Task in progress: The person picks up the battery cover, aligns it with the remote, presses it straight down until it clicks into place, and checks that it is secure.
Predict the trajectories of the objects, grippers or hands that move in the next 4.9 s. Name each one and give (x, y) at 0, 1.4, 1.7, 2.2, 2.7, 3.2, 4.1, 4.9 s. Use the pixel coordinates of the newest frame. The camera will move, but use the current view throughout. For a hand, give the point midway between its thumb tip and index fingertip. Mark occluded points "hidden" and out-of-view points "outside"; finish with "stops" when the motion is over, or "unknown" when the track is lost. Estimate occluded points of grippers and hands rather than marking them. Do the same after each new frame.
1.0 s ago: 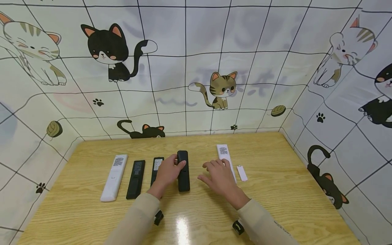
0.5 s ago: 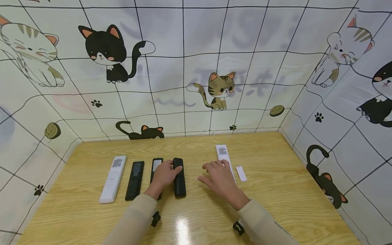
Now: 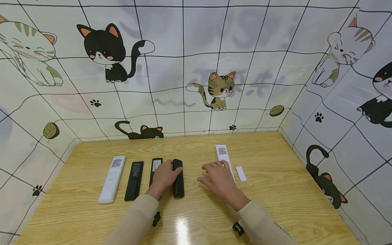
left hand: (179, 165) (178, 165) (177, 161) (186, 159) (200, 161) (216, 163) (230, 162) (225, 171)
right hand: (203, 174) (203, 175) (206, 174) (221, 171) (238, 168) (242, 169) stops

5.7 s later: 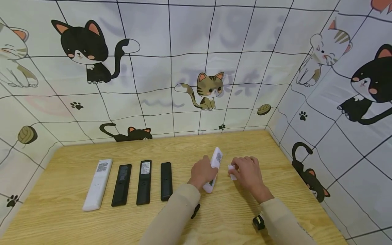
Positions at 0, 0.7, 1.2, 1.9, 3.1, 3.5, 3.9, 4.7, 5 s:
white remote control: (213, 169) (203, 163) (197, 164) stops
white battery cover: (232, 172) (220, 170) (206, 175) (198, 178) stops
left hand: (214, 167) (205, 158) (199, 158) stops
right hand: (233, 170) (221, 166) (207, 172) (199, 176) (200, 175) (201, 174) (201, 169) stops

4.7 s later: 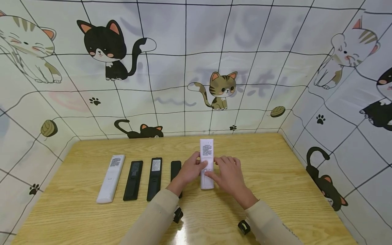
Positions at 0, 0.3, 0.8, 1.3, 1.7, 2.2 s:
white remote control: (207, 164) (207, 164) (206, 164) (206, 165) (202, 167) (202, 171)
left hand: (209, 157) (209, 158) (208, 158) (208, 158) (203, 161) (203, 165)
right hand: (212, 167) (211, 168) (211, 168) (211, 167) (222, 163) (230, 165)

